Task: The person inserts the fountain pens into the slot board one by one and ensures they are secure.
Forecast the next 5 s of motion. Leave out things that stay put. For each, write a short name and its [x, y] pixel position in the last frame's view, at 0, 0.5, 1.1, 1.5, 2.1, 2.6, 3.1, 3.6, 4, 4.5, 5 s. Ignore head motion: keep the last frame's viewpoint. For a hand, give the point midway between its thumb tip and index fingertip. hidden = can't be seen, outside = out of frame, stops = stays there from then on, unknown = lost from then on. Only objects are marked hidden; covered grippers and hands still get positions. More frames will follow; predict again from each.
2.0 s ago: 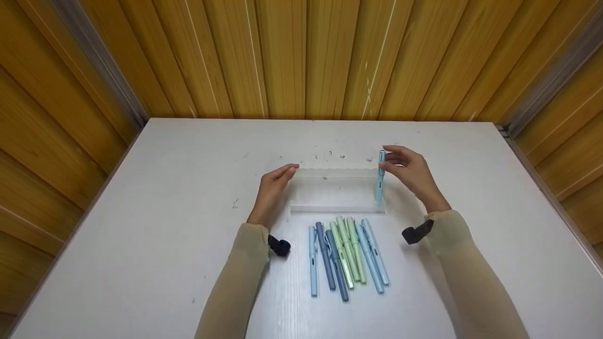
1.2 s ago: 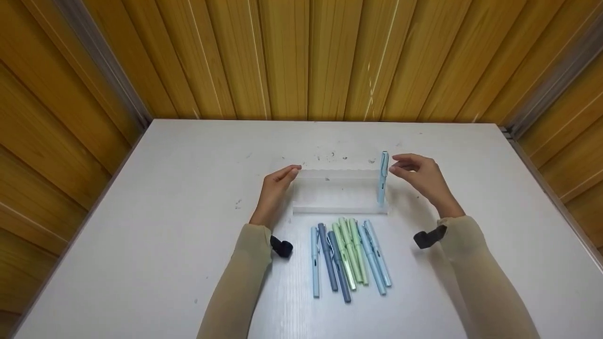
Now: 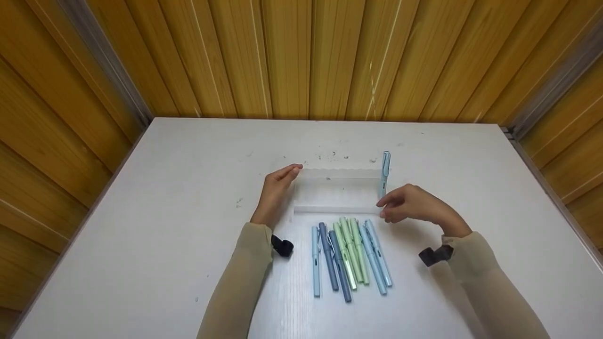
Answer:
light blue fountain pen: [380, 252] [380, 252] [379, 252] [379, 252] [383, 252] [385, 249] [386, 245] [386, 239] [385, 232] [382, 213] [381, 196]
right hand: [385, 215] [380, 227] [373, 231] [372, 232] [373, 232] [377, 227] [376, 223] [378, 215] [379, 209] [381, 192] [386, 171]

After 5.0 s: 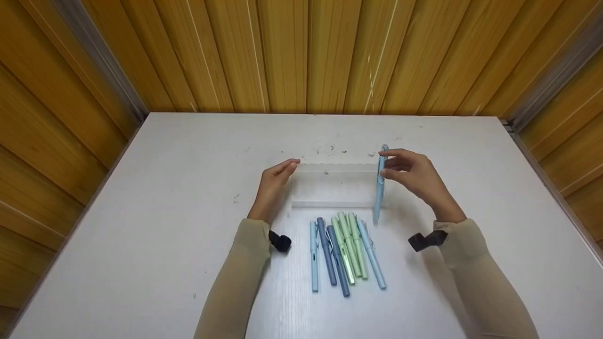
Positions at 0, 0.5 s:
light blue fountain pen: [380, 190] [379, 175]
right hand: [385, 165] [389, 152]

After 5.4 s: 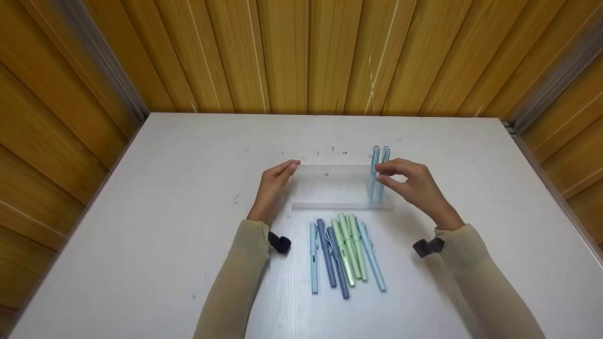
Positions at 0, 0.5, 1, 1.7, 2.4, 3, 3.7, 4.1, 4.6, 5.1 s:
right hand: [381, 178] [373, 211] [369, 229] [366, 233] stops

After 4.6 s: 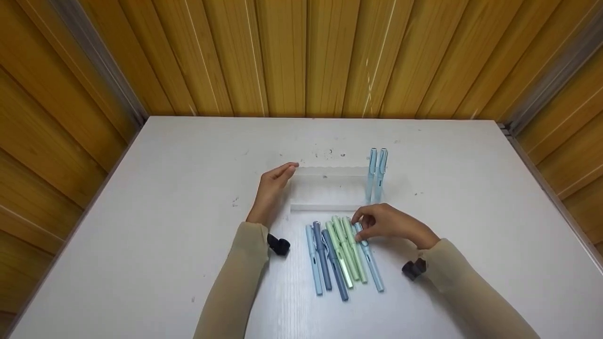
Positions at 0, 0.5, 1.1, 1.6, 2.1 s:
light blue fountain pen: [369, 257] [374, 254] [375, 249] [375, 242] [373, 232]
right hand: [360, 236] [361, 234] [363, 226] [365, 218] [364, 207]

